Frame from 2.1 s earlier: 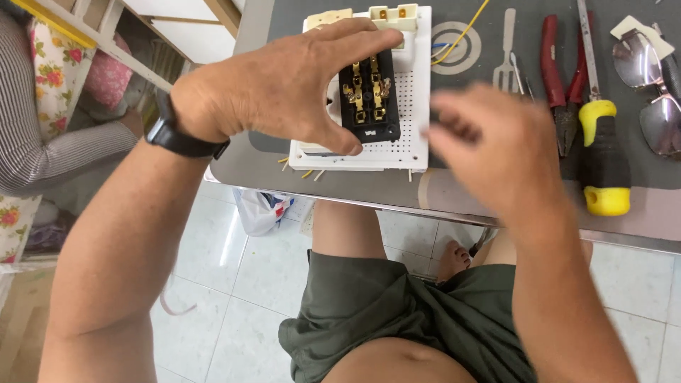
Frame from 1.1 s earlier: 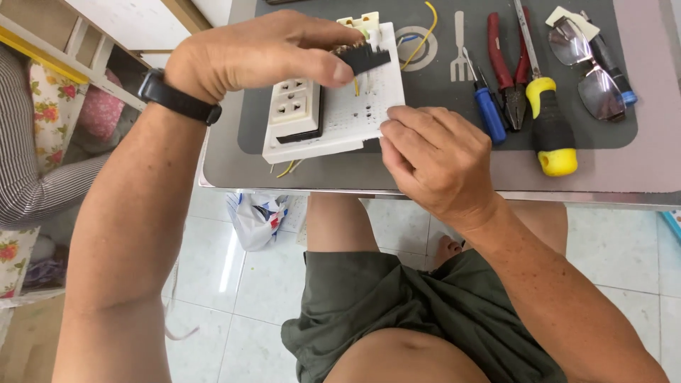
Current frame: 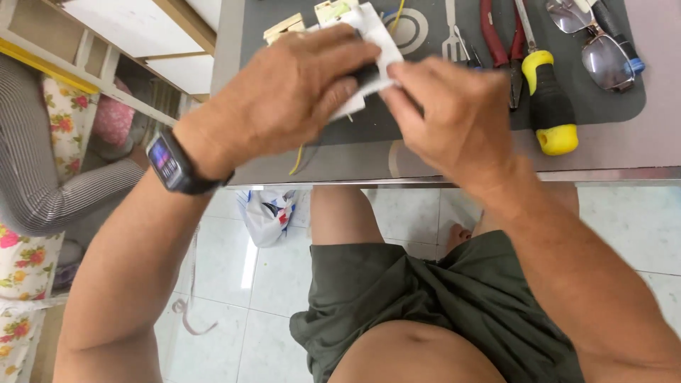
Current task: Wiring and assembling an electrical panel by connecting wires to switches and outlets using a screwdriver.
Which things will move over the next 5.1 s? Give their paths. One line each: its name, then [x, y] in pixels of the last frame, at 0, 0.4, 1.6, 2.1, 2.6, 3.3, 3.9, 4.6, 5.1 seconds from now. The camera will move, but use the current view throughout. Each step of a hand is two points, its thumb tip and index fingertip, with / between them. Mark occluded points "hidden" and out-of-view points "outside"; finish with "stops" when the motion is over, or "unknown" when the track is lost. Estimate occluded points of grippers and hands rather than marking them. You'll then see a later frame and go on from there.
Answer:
white perforated switch panel: [351, 53] [337, 54] [333, 15] [376, 43] [343, 77] [324, 64] [324, 73] [345, 52] [359, 54]
black switch base with brass contacts: [364, 70] [334, 35] hidden [366, 21] [365, 91] [364, 100] [358, 99] [371, 91] [376, 93]
white wire: hidden [390, 68] [390, 78] [414, 105] [434, 126] stops
left hand: [362, 86]/[377, 44] [325, 65]/[352, 41] [271, 34]/[287, 34] [334, 64]/[362, 26] [374, 149]/[369, 90] [372, 150]/[348, 104] [360, 128]/[350, 109] [390, 128]/[357, 100] [390, 136]/[370, 75]
right hand: [385, 82]/[393, 77] [413, 55]/[427, 66] [379, 127]/[375, 128] [366, 55]/[365, 60] [401, 149]/[401, 156] [382, 154]/[392, 115] [393, 165]/[397, 142] [401, 138]/[412, 106] [404, 141]/[421, 113]

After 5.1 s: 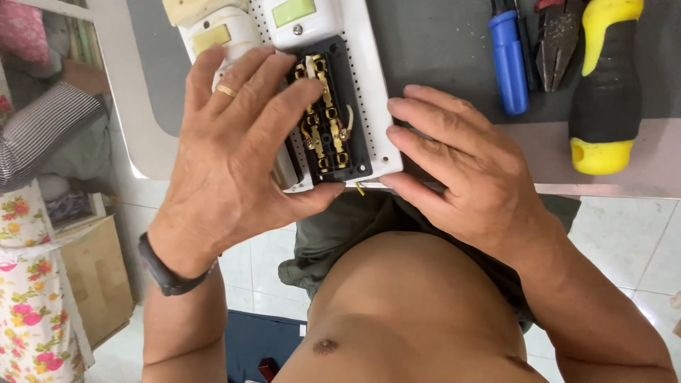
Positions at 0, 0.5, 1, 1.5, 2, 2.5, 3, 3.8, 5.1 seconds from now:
white perforated switch panel: [287, 64] [281, 66] [270, 57] [268, 56] [268, 71] [259, 72] [258, 69] [253, 70] [253, 66]
black switch base with brass contacts: [328, 112] [326, 115] [318, 110] [326, 119] [330, 126] [321, 130] [314, 112] [312, 116] [316, 123]
left hand: [352, 176]/[314, 85] [350, 186]/[324, 93] [343, 171]/[307, 87] [342, 184]/[315, 100] [346, 193]/[314, 106] [333, 193]/[307, 107] [329, 194]/[295, 90] [330, 199]/[292, 96] [331, 191]/[298, 99]
right hand: [374, 166]/[397, 136] [379, 162]/[386, 141] [375, 162]/[367, 147] [373, 177]/[375, 158] outside outside [563, 300]/[564, 157] [358, 164]/[358, 169] outside

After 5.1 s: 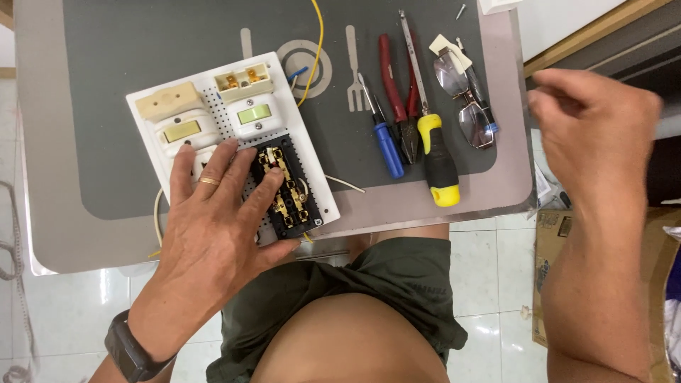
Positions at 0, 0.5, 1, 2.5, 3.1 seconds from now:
slim black screwdriver with blue cap: [479, 90] [460, 150] [436, 222] [352, 231] [347, 233]
right hand: [539, 92]/[534, 75] [519, 84]/[535, 60] [457, 239]/[459, 208] [346, 275]/[348, 211] [354, 260]/[375, 227]

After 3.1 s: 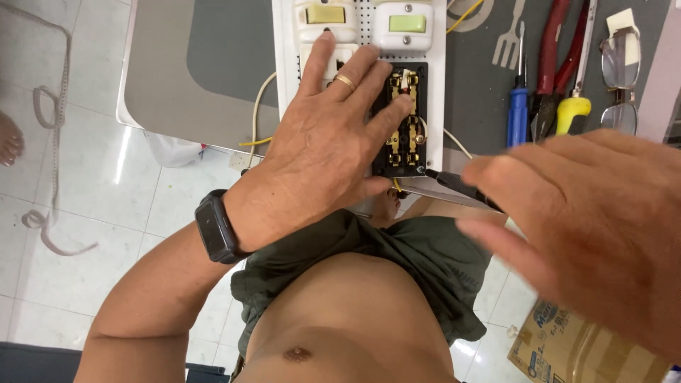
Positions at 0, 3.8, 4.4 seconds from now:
white perforated switch panel: [362, 64] [409, 14] [435, 20]
black switch base with brass contacts: [402, 120] [441, 78] [459, 65]
slim black screwdriver with blue cap: [468, 188] [587, 223] [585, 221]
small silver screw: [420, 169] [407, 154] [407, 154]
left hand: [384, 190]/[407, 95] [413, 79]/[457, 39] [492, 166]/[561, 141]
right hand: [464, 220]/[505, 193] [577, 265]/[552, 260] [543, 204]/[569, 192]

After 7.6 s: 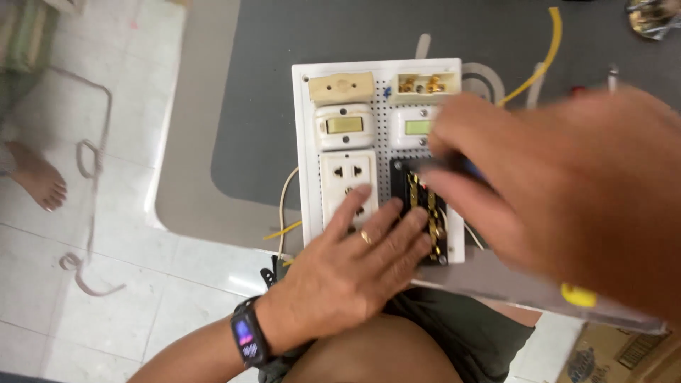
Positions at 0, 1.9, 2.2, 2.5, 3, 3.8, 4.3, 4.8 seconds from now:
white perforated switch panel: [380, 160] [384, 204] [381, 193] [383, 191] [380, 205] [374, 203] [373, 168] [374, 176]
black switch base with brass contacts: [421, 211] [423, 242] [420, 230] [422, 230] [423, 245] [418, 248] [415, 223] [417, 230]
slim black screwdriver with blue cap: [452, 165] hidden hidden hidden [411, 151] [422, 165] [432, 178] [454, 165]
small silver screw: [398, 165] hidden hidden hidden [403, 146] [400, 162] [398, 175] hidden
left hand: [419, 267]/[430, 234] [400, 300]/[417, 264] [392, 292]/[415, 246] [359, 291]/[421, 239] [386, 305]/[420, 258] [419, 308]/[409, 268] [421, 286]/[408, 249] [421, 294]/[412, 252]

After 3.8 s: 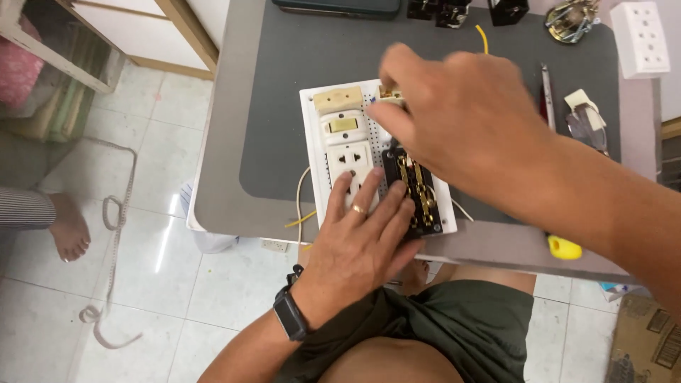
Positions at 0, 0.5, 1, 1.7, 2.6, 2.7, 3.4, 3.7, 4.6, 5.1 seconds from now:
white perforated switch panel: [375, 157] [373, 139] [373, 144] [399, 178] [410, 172] [403, 173] [431, 165] [415, 162] [403, 158] [413, 152]
black switch base with brass contacts: [414, 191] [408, 173] [411, 182] [434, 218] [431, 201] [429, 199] [450, 196] [438, 194] [431, 198] [421, 213]
slim black screwdriver with blue cap: [406, 128] [412, 125] [426, 117] hidden [505, 160] [512, 159] [570, 278] [543, 246] [508, 238] [485, 233]
small silver screw: [393, 146] [392, 151] hidden hidden [416, 164] [420, 161] [498, 162] [498, 162] hidden hidden
left hand: [422, 239]/[409, 206] [420, 218]/[405, 192] [423, 233]/[410, 197] [430, 243]/[422, 213] [409, 179]/[403, 140] [420, 172]/[417, 138] [459, 222]/[445, 183] [441, 244]/[440, 181] [430, 243]/[443, 176] [421, 225]/[434, 193]
right hand: [376, 107]/[406, 90] [408, 132]/[393, 107] [388, 144]/[419, 99] [433, 125]/[403, 106] [518, 141]/[518, 123] [526, 141]/[530, 116] [594, 257]/[596, 243] [559, 224]/[568, 211] [489, 202]/[509, 238] [481, 237]/[464, 216]

